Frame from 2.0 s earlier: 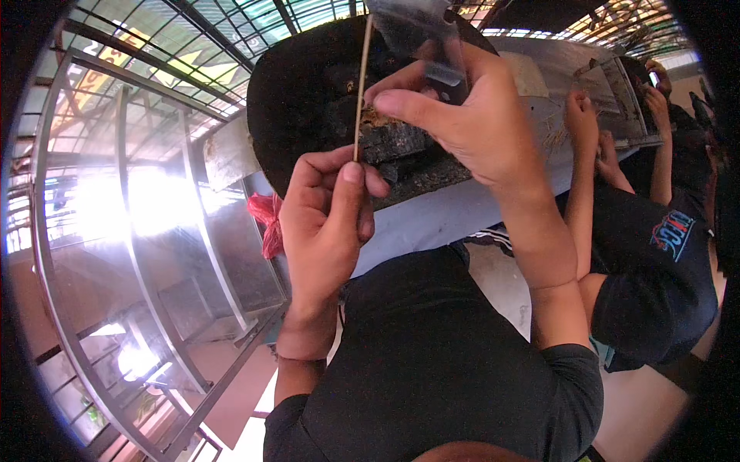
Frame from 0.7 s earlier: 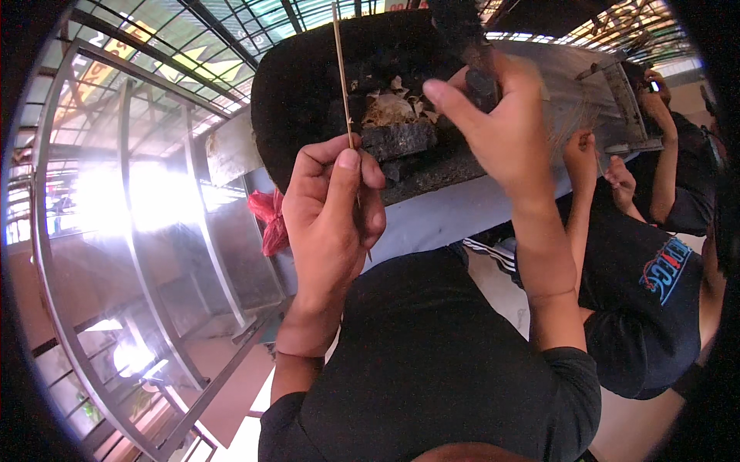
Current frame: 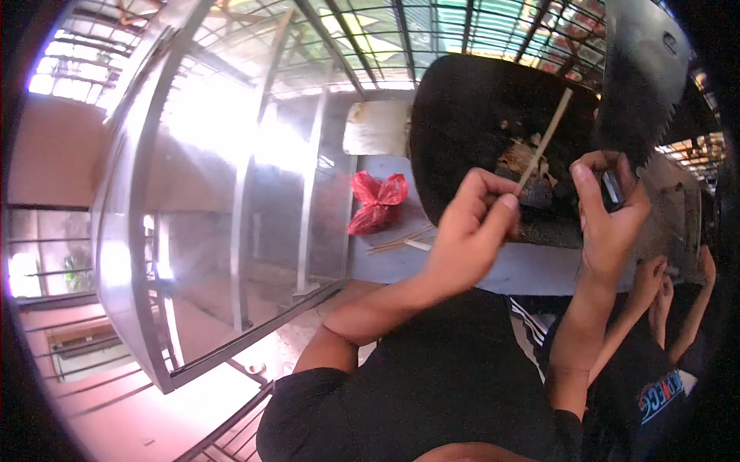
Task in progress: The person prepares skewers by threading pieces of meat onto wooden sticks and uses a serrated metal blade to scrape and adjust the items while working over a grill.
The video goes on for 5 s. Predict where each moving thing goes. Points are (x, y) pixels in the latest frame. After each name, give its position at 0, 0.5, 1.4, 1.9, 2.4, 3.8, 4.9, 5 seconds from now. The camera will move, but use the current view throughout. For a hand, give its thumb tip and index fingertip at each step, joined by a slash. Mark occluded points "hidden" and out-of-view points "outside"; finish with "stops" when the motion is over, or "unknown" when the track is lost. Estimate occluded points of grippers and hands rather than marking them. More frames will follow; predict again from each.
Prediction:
thin wooden skewer: (527, 173) (512, 147) (516, 149) (538, 164) (538, 158) (534, 153) (510, 149) (508, 142)
serrated steel cleaver with black handle: (638, 87) (490, 183) (488, 199) (484, 209) (490, 202) (502, 195) (503, 199) (500, 194)
left hand: (514, 198)/(514, 192) (484, 206)/(477, 167) (484, 231)/(488, 192) (515, 225)/(512, 208) (490, 208)/(502, 212) (499, 188)/(511, 198) (482, 236)/(489, 181) (486, 226)/(483, 178)
right hand: (581, 164)/(586, 165) (536, 247)/(558, 164) (523, 260)/(551, 184) (525, 265)/(549, 189) (528, 263)/(555, 186) (541, 244)/(562, 182) (534, 255)/(558, 191) (528, 256)/(553, 189)

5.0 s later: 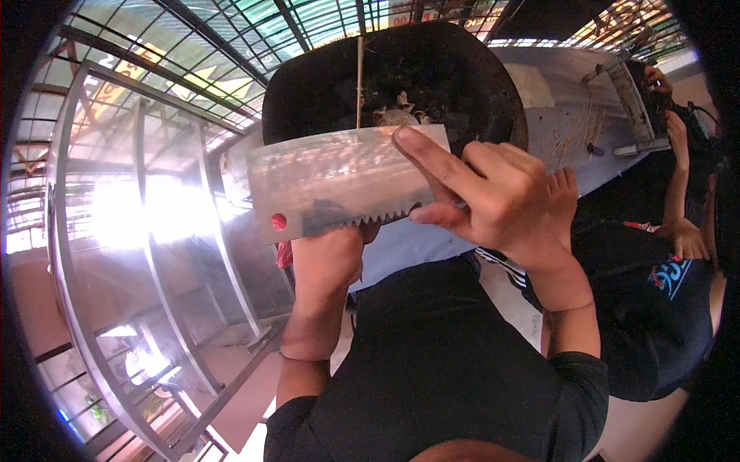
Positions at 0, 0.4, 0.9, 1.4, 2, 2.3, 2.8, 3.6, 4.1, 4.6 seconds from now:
thin wooden skewer: (358, 121) (372, 124) (380, 99) (378, 111) (375, 113) (382, 128) (394, 99) (359, 167) (362, 172) (356, 168)
serrated steel cleaver with black handle: (350, 180) (340, 189) (344, 156) (325, 186) (332, 176) (329, 196) (351, 158) (356, 109) (467, 17) (435, 18)
left hand: (374, 210)/(350, 167) (360, 205)/(361, 174) (373, 176)/(372, 138) (355, 185)/(360, 166) (346, 175)/(359, 165) (348, 185)/(354, 168) (346, 178)/(366, 175) (344, 174)/(370, 156) (347, 172)/(378, 157) (344, 171)/(371, 152)
right hand: (415, 223)/(406, 145) (407, 219)/(397, 137) (406, 209)/(395, 111) (403, 223)/(387, 122) (404, 214)/(399, 119) (409, 235)/(400, 134) (425, 203)/(420, 111) (431, 151)/(426, 78) (444, 86)/(447, 15) (422, 58)/(431, 7)

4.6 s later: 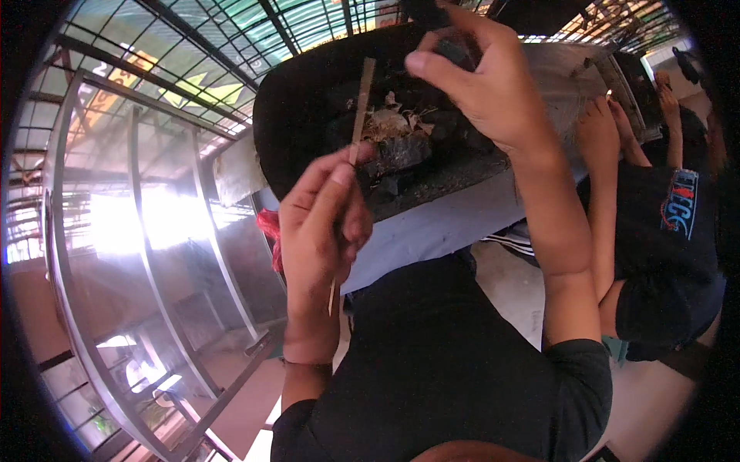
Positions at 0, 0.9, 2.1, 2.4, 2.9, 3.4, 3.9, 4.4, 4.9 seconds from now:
thin wooden skewer: (353, 164) (354, 145) (415, 118) (367, 30) (374, 84) (379, 153) (389, 88) (376, 126) (395, 99)
serrated steel cleaver with black handle: (430, 16) (409, 64) (535, 9) (355, 104) (355, 136) (376, 103) (366, 142) (346, 194) (354, 158)
left hand: (340, 166)/(367, 148) (277, 121)/(284, 101) (378, 150)/(383, 143) (359, 143)/(357, 119) (360, 160)/(372, 153) (373, 190)/(373, 160) (354, 176)/(357, 153) (340, 184)/(341, 158) (353, 176)/(362, 182)
right hand: (418, 55)/(426, 5) (426, 173)/(418, 114) (547, 38)/(524, 69) (474, 162)/(465, 77) (436, 173)/(445, 88) (441, 173)/(446, 81) (442, 194)/(446, 103) (428, 216)/(427, 122) (434, 204)/(436, 109)

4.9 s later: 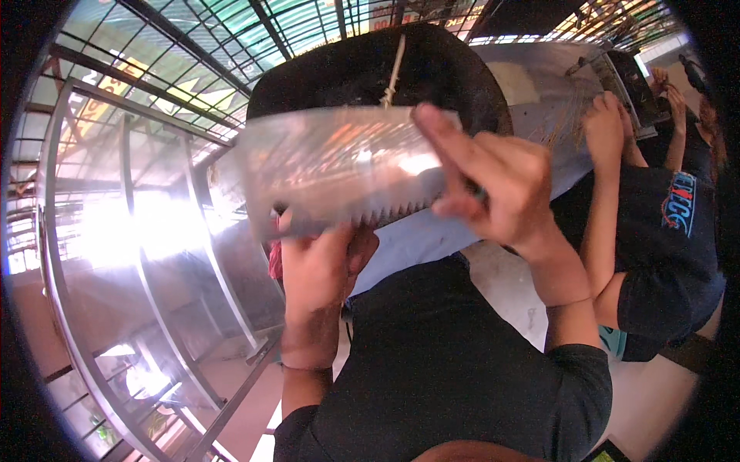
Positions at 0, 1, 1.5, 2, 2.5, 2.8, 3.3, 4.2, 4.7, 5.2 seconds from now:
thin wooden skewer: (387, 104) (387, 118) (400, 101) (363, 192) (362, 131) (365, 150) (358, 197) (362, 129) (362, 193) (363, 182)
serrated steel cleaver with black handle: (347, 167) (341, 186) (345, 167) (350, 127) (332, 198) (334, 224) (347, 140) (336, 191) (345, 141) (359, 104)
left hand: (347, 185)/(357, 191) (344, 198)/(350, 192) (351, 200)/(352, 195) (349, 209)/(351, 212) (328, 216)/(337, 198) (324, 238)/(329, 209) (352, 221)/(343, 193) (344, 206)/(318, 180) (358, 209)/(349, 203) (356, 206)/(349, 209)
right hand: (431, 211)/(430, 113) (429, 201)/(427, 104) (434, 187)/(430, 94) (448, 146)/(439, 75) (426, 219)/(406, 122) (416, 243)/(395, 145) (423, 194)/(418, 102) (421, 205)/(414, 113) (429, 175)/(427, 100) (433, 151)/(433, 86)

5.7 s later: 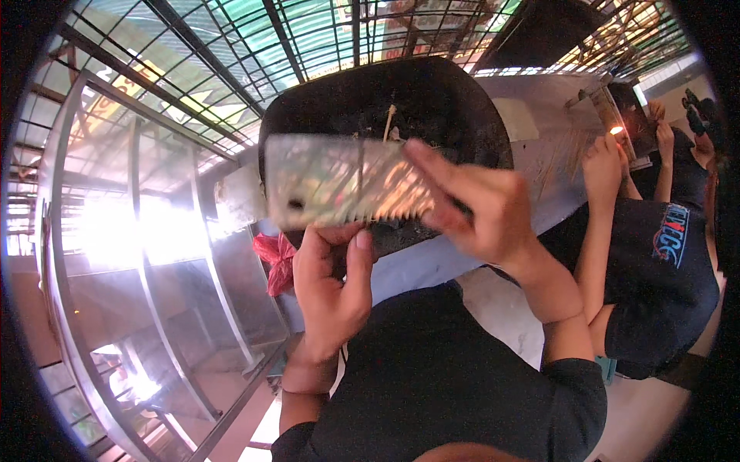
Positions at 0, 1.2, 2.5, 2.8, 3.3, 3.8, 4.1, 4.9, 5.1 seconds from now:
thin wooden skewer: (365, 225) (351, 214) (383, 193) (387, 194) (390, 177) (435, 107) (444, 85) (405, 114) (402, 121)
serrated steel cleaver with black handle: (350, 180) (421, 89) (398, 105) (399, 91) (453, 69) (516, 23) (500, 10) (348, 2) (335, 17)
left hand: (361, 230)/(354, 229) (342, 229)/(347, 235) (374, 208)/(375, 209) (378, 209)/(376, 214) (378, 194)/(373, 199) (430, 139)/(419, 137) (438, 121)/(425, 117) (358, 105)/(362, 96) (361, 122)/(350, 121)
right hand: (424, 207)/(423, 138) (478, 143)/(476, 111) (513, 131)/(501, 180) (522, 111)/(512, 167) (535, 92)/(520, 144) (473, 76)/(477, 53) (454, 64)/(460, 48) (436, 130)/(444, 80) (442, 122)/(444, 79)

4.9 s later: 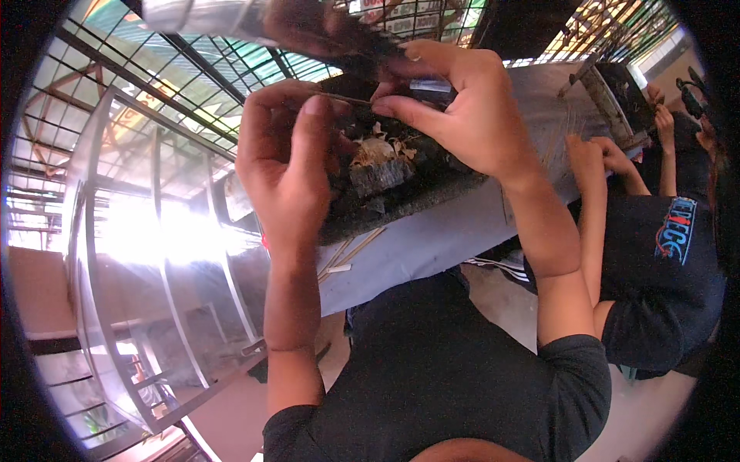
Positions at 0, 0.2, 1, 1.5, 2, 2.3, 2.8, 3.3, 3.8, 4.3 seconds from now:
thin wooden skewer: (353, 100) (355, 107) (331, 125) (331, 125) (320, 165) (328, 166) (325, 179) (374, 146) (376, 131) (343, 121)
serrated steel cleaver with black handle: (301, 25) (293, 37) (310, 170) (318, 145) (322, 133) (324, 129) (434, 69) (417, 43) (412, 49) (399, 61)
left hand: (310, 96)/(319, 92) (321, 111)/(318, 113) (336, 170)/(344, 162) (319, 178)/(338, 181) (313, 184)/(333, 189) (318, 189)/(335, 189) (320, 197)/(337, 198) (371, 197)/(378, 192) (379, 193)/(380, 183) (324, 109)/(332, 99)
right hand: (383, 111)/(385, 70) (389, 104)/(384, 69) (378, 182)/(362, 123) (388, 167)/(374, 109) (387, 166)/(376, 110) (387, 170)/(381, 111) (434, 95)/(440, 76) (383, 103)/(391, 95) (374, 114)/(385, 103) (369, 137)/(377, 117)

